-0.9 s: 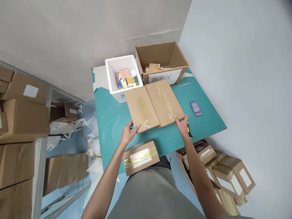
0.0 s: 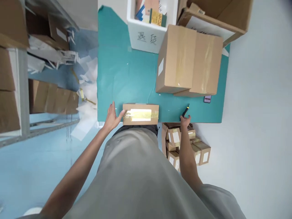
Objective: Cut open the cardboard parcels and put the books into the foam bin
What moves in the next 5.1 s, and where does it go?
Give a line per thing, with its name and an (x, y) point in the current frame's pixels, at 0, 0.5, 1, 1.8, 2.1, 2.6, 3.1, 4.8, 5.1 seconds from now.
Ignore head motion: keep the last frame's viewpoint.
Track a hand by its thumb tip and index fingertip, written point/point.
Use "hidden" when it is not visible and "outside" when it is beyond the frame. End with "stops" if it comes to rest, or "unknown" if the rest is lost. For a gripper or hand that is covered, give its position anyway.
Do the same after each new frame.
small cardboard parcel with white label: (141, 114) (148, 114) (146, 113) (145, 113) (145, 113) (150, 114) (151, 114) (142, 111) (142, 112)
black and yellow utility knife: (185, 111) (177, 112) (144, 116) (142, 115) (140, 115) (147, 116) (151, 116) hidden (164, 109)
left hand: (125, 110)/(114, 101) (143, 123)/(133, 103) (140, 121)/(137, 104) (141, 121)/(137, 103) (141, 121)/(137, 103) (145, 121)/(141, 104) (145, 121)/(141, 103) (123, 110)/(121, 106) (123, 111)/(122, 104)
right hand: (181, 115)/(186, 114) (178, 115)/(178, 114) (146, 118)/(151, 114) (143, 117)/(148, 112) (142, 117)/(146, 112) (150, 119)/(154, 115) (153, 119)/(158, 115) unknown

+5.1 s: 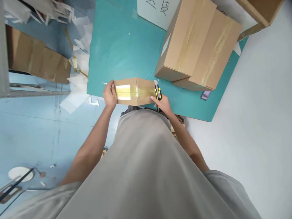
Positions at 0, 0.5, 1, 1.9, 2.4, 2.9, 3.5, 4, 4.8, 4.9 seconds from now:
small cardboard parcel with white label: (135, 92) (145, 94) (143, 92) (143, 93) (141, 92) (123, 88) (122, 88) (111, 86) (132, 93) (133, 93)
black and yellow utility knife: (158, 94) (162, 95) (138, 100) (132, 104) (161, 100) (144, 100) (141, 96) (149, 103) (135, 97) (133, 96)
left hand: (114, 85)/(114, 79) (131, 82)/(136, 80) (136, 84)/(136, 82) (136, 84)/(137, 82) (131, 80)/(133, 78) (136, 92)/(138, 82) (134, 91)/(138, 82) (114, 86)/(117, 74) (118, 93)/(116, 79) (120, 94)/(119, 81)
right hand: (152, 96)/(155, 100) (156, 95)/(161, 97) (137, 106)/(141, 97) (134, 115)/(136, 104) (158, 101)/(166, 96) (141, 104)/(147, 96) (139, 103)/(146, 95) (144, 106)/(145, 104) unknown

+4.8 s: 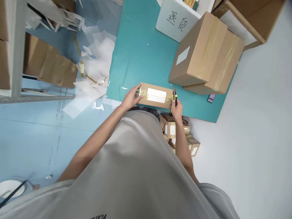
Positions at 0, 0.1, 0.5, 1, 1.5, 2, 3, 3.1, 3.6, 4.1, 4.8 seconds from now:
small cardboard parcel with white label: (156, 96) (157, 96) (156, 96) (156, 96) (156, 97) (150, 95) (159, 94) (159, 95) (159, 95) (159, 95) (160, 92)
black and yellow utility knife: (159, 100) (157, 99) (150, 96) (150, 95) (177, 103) (177, 107) (176, 89) (176, 90) (157, 104) (154, 105) (179, 99)
left hand: (144, 97)/(141, 84) (145, 98)/(144, 86) (145, 98)/(144, 89) (144, 98)/(144, 88) (144, 96)/(145, 88) (135, 91)/(135, 85) (149, 87)/(148, 86) (152, 88)/(149, 87) (152, 88)/(149, 87) (153, 88)/(149, 87) (152, 84)/(152, 80)

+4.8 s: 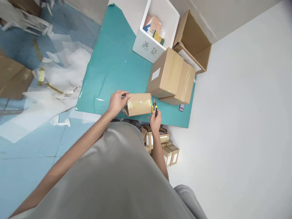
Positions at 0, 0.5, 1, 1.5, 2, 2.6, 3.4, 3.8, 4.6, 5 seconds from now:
small cardboard parcel with white label: (138, 104) (137, 107) (137, 107) (136, 107) (136, 106) (137, 105) (138, 105) (143, 110) (129, 100) (128, 104)
black and yellow utility knife: (155, 109) (152, 115) (150, 113) (149, 122) (157, 113) stops
left hand: (130, 96)/(130, 93) (144, 110)/(148, 104) (144, 109)/(148, 104) (143, 110)/(147, 103) (121, 106)/(123, 93) (127, 114)/(125, 100) (115, 113)/(116, 102) (122, 105)/(123, 106) (113, 103)/(112, 97) (112, 109)/(116, 97)
right hand: (156, 111)/(156, 109) (151, 117)/(154, 113) (150, 117)/(153, 111) (151, 125)/(154, 119) (156, 109)/(157, 109) (148, 108)/(148, 111) (147, 109)/(155, 104) (157, 113)/(161, 108) (144, 109)/(143, 106) (138, 106)/(144, 96)

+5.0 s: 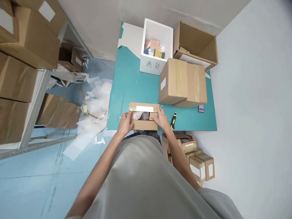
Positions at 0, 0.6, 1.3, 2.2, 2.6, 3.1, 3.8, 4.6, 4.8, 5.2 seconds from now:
small cardboard parcel with white label: (144, 116) (143, 116) (142, 112) (143, 109) (143, 107) (140, 113) (144, 112) (142, 116) (143, 116) (144, 114)
white foam wrapping sheet: (141, 116) (141, 116) (141, 116) (165, 108) (147, 122) (30, 65) hidden hidden hidden hidden
left hand: (131, 123)/(132, 112) (136, 118)/(134, 107) (132, 115)/(135, 105) (152, 106)/(150, 106) (134, 119)/(133, 114) (58, 86)/(42, 79) (138, 120)/(141, 116) (152, 112)/(148, 113) (148, 114)/(144, 114) (142, 112)/(139, 113)
right hand: (153, 116)/(156, 106) (152, 105)/(155, 103) (157, 108)/(159, 104) unknown

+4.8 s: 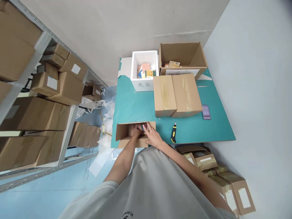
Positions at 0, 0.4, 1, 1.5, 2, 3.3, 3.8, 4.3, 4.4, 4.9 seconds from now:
small pink book: (140, 128) (134, 128) (109, 95) (102, 106) (99, 107) (152, 120) (151, 119) (154, 114) (153, 112) (143, 102)
left hand: (144, 130)/(140, 131) (134, 130)/(132, 132) (82, 99)/(101, 96) (98, 113)/(109, 105) (88, 113)/(97, 107) (155, 152)/(154, 141) (138, 134)/(139, 126) (137, 127)/(140, 127) (130, 121)/(133, 121) (137, 117)/(138, 110)
right hand: (147, 142)/(142, 126) (143, 139)/(142, 123) (113, 100)/(119, 99) (100, 112)/(107, 114) (104, 119)/(105, 115) (151, 138)/(149, 127) (158, 135)/(158, 119) (164, 120)/(158, 111) (163, 118)/(158, 107) (148, 106)/(144, 102)

